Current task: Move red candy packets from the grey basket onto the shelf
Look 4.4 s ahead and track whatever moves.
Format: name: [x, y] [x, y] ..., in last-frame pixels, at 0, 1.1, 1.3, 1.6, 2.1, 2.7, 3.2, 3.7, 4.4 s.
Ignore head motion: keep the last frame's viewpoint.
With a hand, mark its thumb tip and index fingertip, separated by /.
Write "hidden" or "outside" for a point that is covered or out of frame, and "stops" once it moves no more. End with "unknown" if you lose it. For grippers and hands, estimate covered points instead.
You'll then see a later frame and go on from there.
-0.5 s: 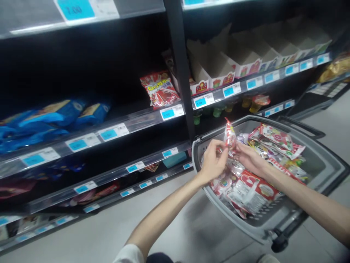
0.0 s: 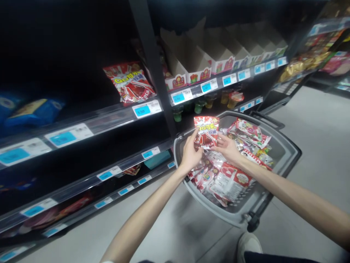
red cola candy packet: [206, 132] [206, 135] [203, 135] [166, 125] [127, 69] [135, 70] [132, 78] [133, 79] [129, 83]
left hand: [201, 148]/[200, 128] [209, 152]/[197, 125] [209, 151]/[195, 124] [175, 141]/[148, 109] [138, 84]/[95, 39] [143, 90]/[117, 54] [135, 91]/[118, 65] [136, 91]/[122, 73] [217, 130]/[221, 132]

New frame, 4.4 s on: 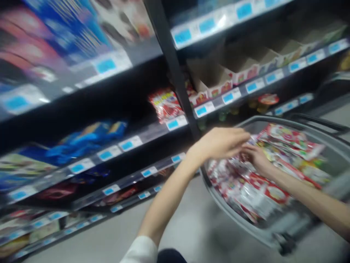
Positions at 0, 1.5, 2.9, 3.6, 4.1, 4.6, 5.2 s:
left hand: [238, 140]/[243, 142] [222, 138]/[220, 134] [223, 140]/[218, 134] [221, 135]/[218, 133] [224, 138]/[218, 135] [224, 138]/[222, 137] [225, 142]/[219, 138]
right hand: [240, 151]/[239, 150] [232, 159]/[231, 151] [235, 158]/[236, 149] [234, 158]/[235, 150] [237, 159]/[235, 150] [236, 158]/[235, 150] [234, 159]/[233, 150]

